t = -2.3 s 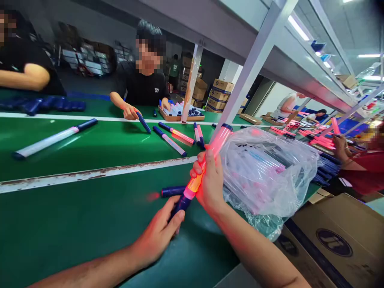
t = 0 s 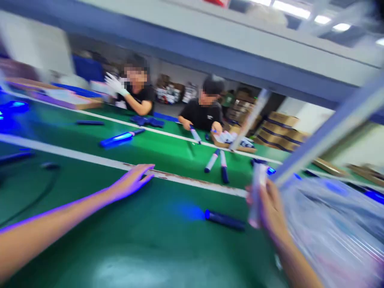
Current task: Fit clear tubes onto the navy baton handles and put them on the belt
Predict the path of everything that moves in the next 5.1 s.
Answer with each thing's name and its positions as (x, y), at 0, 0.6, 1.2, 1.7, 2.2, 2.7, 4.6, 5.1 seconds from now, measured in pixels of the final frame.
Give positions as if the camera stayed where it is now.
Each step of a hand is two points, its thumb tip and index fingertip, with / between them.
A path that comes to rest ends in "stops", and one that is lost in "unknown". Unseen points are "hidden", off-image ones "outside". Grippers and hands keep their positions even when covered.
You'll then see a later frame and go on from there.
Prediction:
navy baton handle: (226, 220) (236, 221) (217, 236) (230, 221) (239, 242) (235, 242) hidden (195, 172)
clear tube with pink end: (257, 194) (256, 198) (279, 195) (283, 193) (282, 197) (276, 197) hidden (197, 154)
left hand: (156, 174)/(157, 167) (233, 203)/(229, 201) (227, 218)/(226, 207) (234, 207)/(232, 199) (253, 235)/(246, 231) (248, 235)/(242, 237) unknown
right hand: (248, 174)/(247, 171) (246, 186)/(243, 184) (279, 186)/(272, 182) (286, 186)/(278, 180) (286, 190)/(279, 184) (281, 190)/(276, 185) unknown

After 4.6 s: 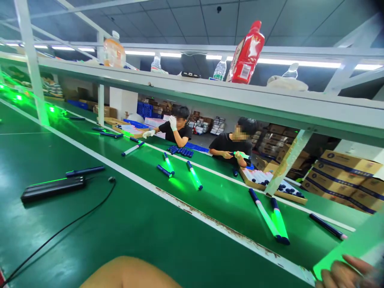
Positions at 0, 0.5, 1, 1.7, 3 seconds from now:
navy baton handle: hidden (222, 210) (239, 214) (239, 214) hidden
clear tube with pink end: hidden (225, 190) (248, 197) (248, 197) hidden
navy baton handle: (164, 170) (164, 170) (197, 184) (266, 275) outside

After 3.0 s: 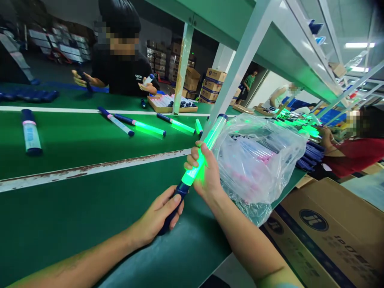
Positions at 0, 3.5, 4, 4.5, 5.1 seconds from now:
navy baton handle: (173, 208) (191, 138) hidden hidden hidden
clear tube with pink end: (205, 150) (180, 127) (180, 127) hidden hidden
navy baton handle: hidden (73, 134) (158, 180) (174, 183) (158, 206)
left hand: (182, 195)/(184, 203) (69, 132)/(60, 131) (155, 182)/(156, 177) (173, 192)/(174, 185) (165, 192)/(169, 183)

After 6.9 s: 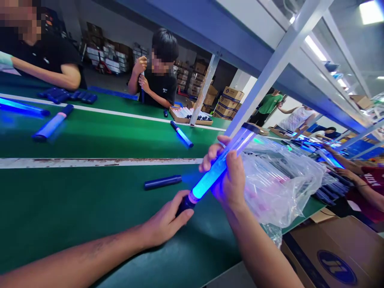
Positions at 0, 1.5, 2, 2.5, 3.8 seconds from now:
navy baton handle: (183, 208) (153, 136) (152, 141) stops
clear tube with pink end: (223, 162) (161, 121) (150, 126) stops
navy baton handle: (163, 182) (163, 182) (169, 172) (175, 190) (182, 212)
clear tube with pink end: hidden hidden hidden (338, 139) (216, 161)
left hand: (192, 211)/(193, 198) (156, 137)/(154, 137) (165, 175)/(169, 170) (180, 182)/(178, 185) (189, 199)/(190, 208)
right hand: (228, 155)/(220, 146) (275, 150)/(276, 155) (258, 169)/(260, 169) (320, 138)/(321, 138) (208, 160)/(207, 160)

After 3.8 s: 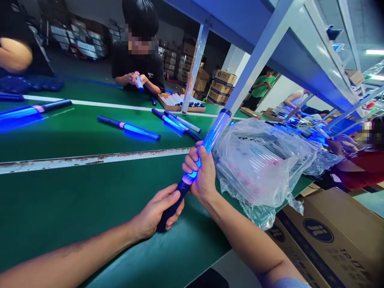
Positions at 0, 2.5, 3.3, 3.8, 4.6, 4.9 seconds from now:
navy baton handle: (172, 206) (192, 125) (192, 125) (192, 125) hidden hidden
clear tube with pink end: (207, 146) (188, 141) (188, 141) (188, 141) hidden hidden
navy baton handle: hidden (167, 165) (172, 199) (175, 203) (179, 200) (174, 202)
clear tube with pink end: hidden hidden (244, 139) (209, 151) (210, 150) (218, 146)
left hand: (181, 190)/(183, 199) (172, 164)/(169, 153) (183, 191)/(182, 189) (184, 194)/(182, 204) (186, 193)/(183, 206) (184, 187)/(187, 189)
right hand: (199, 147)/(198, 147) (249, 144)/(252, 142) (239, 141)/(235, 133) (209, 147)/(205, 145) (204, 145)/(204, 148) (221, 144)/(214, 143)

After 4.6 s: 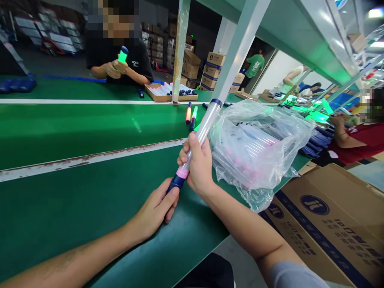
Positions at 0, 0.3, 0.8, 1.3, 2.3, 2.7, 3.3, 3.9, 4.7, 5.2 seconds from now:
navy baton handle: (172, 194) (165, 197) (165, 193) (167, 193) (172, 192) (169, 195) (154, 211) (149, 198) (84, 125) (118, 131)
clear tube with pink end: (199, 138) (208, 132) (207, 131) (208, 133) (208, 137) (197, 139) hidden (122, 118) (28, 103) (75, 114)
navy baton handle: hidden hidden hidden hidden outside outside outside outside (117, 134) (168, 179)
left hand: (178, 187)/(177, 200) (174, 181)/(179, 182) (171, 175)/(178, 177) (177, 176)/(176, 185) (181, 187)/(183, 182) (180, 191)/(184, 184) (183, 205)/(182, 182) (174, 164)/(172, 171) (127, 129)/(133, 135) (174, 171)/(172, 166)
right hand: (191, 133)/(192, 137) (211, 131)/(203, 131) (203, 134)/(199, 133) (203, 134)/(200, 135) (190, 138)/(195, 142) (187, 140)/(194, 145) (201, 100)/(189, 94) (174, 103)/(163, 101) (138, 149)/(128, 147) (260, 118)/(262, 117)

